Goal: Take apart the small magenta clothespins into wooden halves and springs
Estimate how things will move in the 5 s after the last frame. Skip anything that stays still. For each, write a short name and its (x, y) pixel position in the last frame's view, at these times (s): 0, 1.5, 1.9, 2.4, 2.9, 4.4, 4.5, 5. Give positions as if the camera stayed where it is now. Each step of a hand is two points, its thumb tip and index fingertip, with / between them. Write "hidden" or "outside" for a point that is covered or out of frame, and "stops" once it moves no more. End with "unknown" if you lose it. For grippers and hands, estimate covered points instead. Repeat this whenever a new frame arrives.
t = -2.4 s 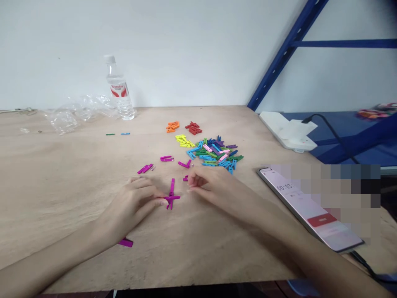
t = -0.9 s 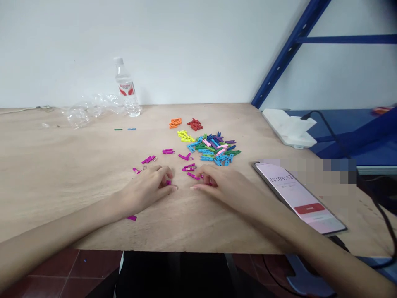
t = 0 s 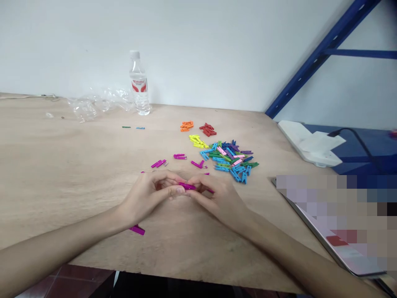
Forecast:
magenta wooden clothespin half: (188, 187) (190, 192) (190, 194) (193, 196) (194, 203) (191, 194) (192, 192) (203, 208)
magenta wooden clothespin half: (184, 185) (181, 189) (180, 191) (182, 192) (184, 200) (170, 192) (170, 191) (179, 199)
left hand: (185, 188)/(187, 184) (182, 191)/(188, 188) (182, 194)/(185, 192) (185, 195)/(185, 195) (181, 198)/(187, 202) (175, 193)/(179, 197) (175, 193)/(179, 197) (191, 202)/(197, 207)
right hand: (187, 190)/(186, 192) (195, 194)/(185, 190) (194, 195)/(185, 193) (195, 199)/(189, 197) (190, 206)/(188, 206) (189, 201)/(185, 196) (191, 197)/(186, 194) (225, 180)/(216, 180)

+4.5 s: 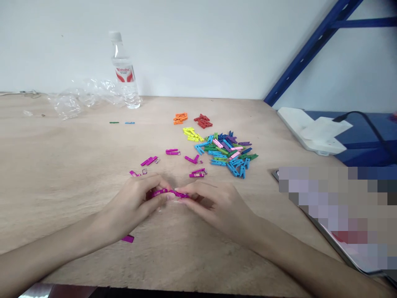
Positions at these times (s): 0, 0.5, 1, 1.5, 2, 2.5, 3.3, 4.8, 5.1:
magenta wooden clothespin half: (181, 195) (190, 209) (247, 222) (235, 223) hidden hidden (249, 216) stops
magenta wooden clothespin half: (161, 191) (171, 199) (222, 213) (214, 213) (207, 210) (204, 210) (174, 239) (189, 191) hidden
magenta wooden clothespin half: (128, 238) (128, 238) (128, 238) (128, 238) (123, 235) (129, 230) (158, 253) (169, 187) (169, 190)
small metal spring: hidden hidden hidden hidden hidden hidden (155, 238) (181, 216) (181, 216)
left hand: (166, 194)/(170, 198) (184, 203)/(191, 208) (230, 223)/(237, 215) (136, 203)/(146, 194) (110, 240)/(116, 236) (115, 242)/(123, 238) (147, 252)/(158, 253) (159, 188)/(165, 191) (160, 191)/(163, 196)
right hand: (183, 198)/(177, 195) (219, 177)/(210, 177) (248, 223)/(236, 216) (230, 229)/(226, 219) (208, 220)/(202, 218) (194, 233)/(188, 231) (184, 234)/(179, 242) (184, 195)/(181, 190) (185, 215)/(186, 211)

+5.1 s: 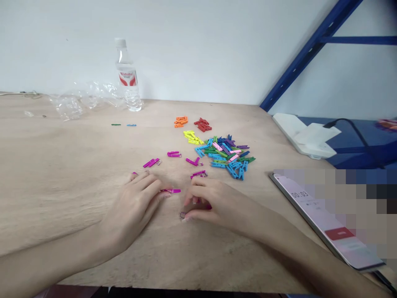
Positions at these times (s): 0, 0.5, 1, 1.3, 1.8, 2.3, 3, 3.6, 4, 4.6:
magenta wooden clothespin half: (172, 191) (172, 194) (172, 194) (173, 195) (174, 194) (174, 197) (177, 198) stops
small metal spring: (183, 215) (178, 220) (177, 221) (180, 212) (185, 193) (184, 195) (183, 194) (183, 198) (180, 197) hidden
left hand: (163, 192)/(166, 197) (163, 195)/(164, 202) (163, 196)/(161, 203) (163, 196)/(166, 202) (166, 197)/(169, 197) (166, 202)/(170, 199) (167, 206)/(172, 207) (167, 212)/(168, 212) (166, 210)/(166, 211) (167, 206)/(167, 207)
right hand: (188, 215)/(188, 211) (187, 210)/(187, 218) (180, 218)/(183, 218) (192, 209)/(185, 221) (190, 192)/(191, 196) (189, 194)/(190, 198) (186, 194)/(189, 197) (182, 200)/(189, 202) (181, 198)/(184, 201) (185, 198)/(171, 191)

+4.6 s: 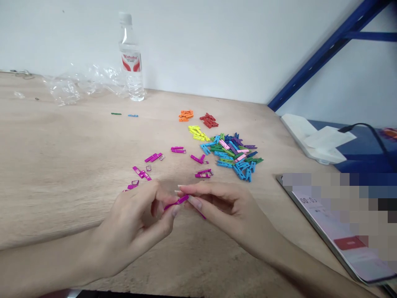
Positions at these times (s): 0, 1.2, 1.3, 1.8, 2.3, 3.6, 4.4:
magenta wooden clothespin half: (180, 201) (181, 185) (178, 187) (178, 192) (176, 190) (168, 190) (177, 191)
small metal spring: hidden (188, 198) (188, 202) (184, 212) (182, 208) (180, 204) (186, 198)
left hand: (171, 207)/(170, 208) (165, 199)/(187, 194) (170, 204)/(188, 198) (168, 204)/(181, 206) (165, 204)/(178, 203) (167, 203)/(174, 205) (165, 210)/(185, 205)
right hand: (191, 199)/(177, 191) (193, 197)/(191, 192) (194, 201)/(197, 197) (186, 208)/(185, 214) (187, 209)/(179, 221) (187, 209)/(180, 218) (196, 201)/(193, 210)

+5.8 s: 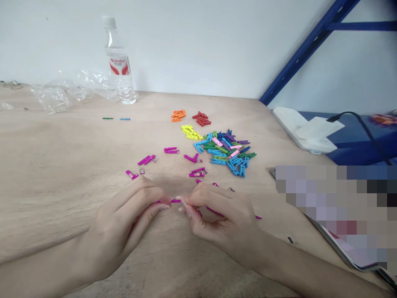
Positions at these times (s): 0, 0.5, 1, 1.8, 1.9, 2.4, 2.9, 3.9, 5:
left hand: (154, 205)/(167, 204) (158, 202)/(166, 203) (161, 203)/(167, 205) (158, 201)/(162, 206) (157, 201)/(163, 206) (155, 205)/(156, 214) (150, 202)/(160, 209) stops
right hand: (191, 202)/(186, 213) (182, 204)/(178, 211) (183, 205)/(171, 208) (183, 198)/(174, 202) (183, 197)/(175, 202) (179, 198)/(175, 205) (178, 200)/(175, 205) (180, 205)/(174, 208) (179, 202)/(172, 205)

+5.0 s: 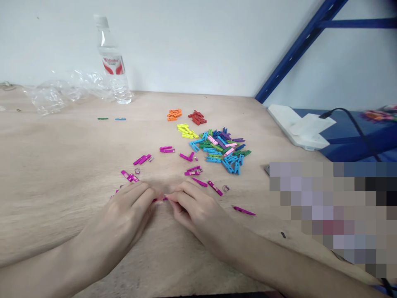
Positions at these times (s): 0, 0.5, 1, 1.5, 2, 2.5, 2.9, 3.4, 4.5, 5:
magenta wooden clothespin half: (161, 199) (162, 199) (164, 200) (166, 196) (178, 214) (177, 208) (176, 206) (175, 205) (177, 205) (176, 199)
left hand: (154, 203)/(154, 207) (152, 204)/(153, 216) (147, 206)/(155, 214) (151, 203)/(161, 204) (157, 221)/(174, 219) (173, 211)/(162, 242) (174, 205)/(162, 233) (174, 204)/(172, 231) (173, 204)/(164, 226) (171, 197)/(157, 228)
right hand: (174, 201)/(167, 204) (172, 201)/(169, 208) (175, 201)/(164, 202) (177, 200)/(166, 199) (176, 197)/(194, 220) (180, 192)/(182, 216) (179, 190)/(185, 216) (179, 192)/(182, 223) (178, 193)/(190, 225) (179, 189)/(188, 222)

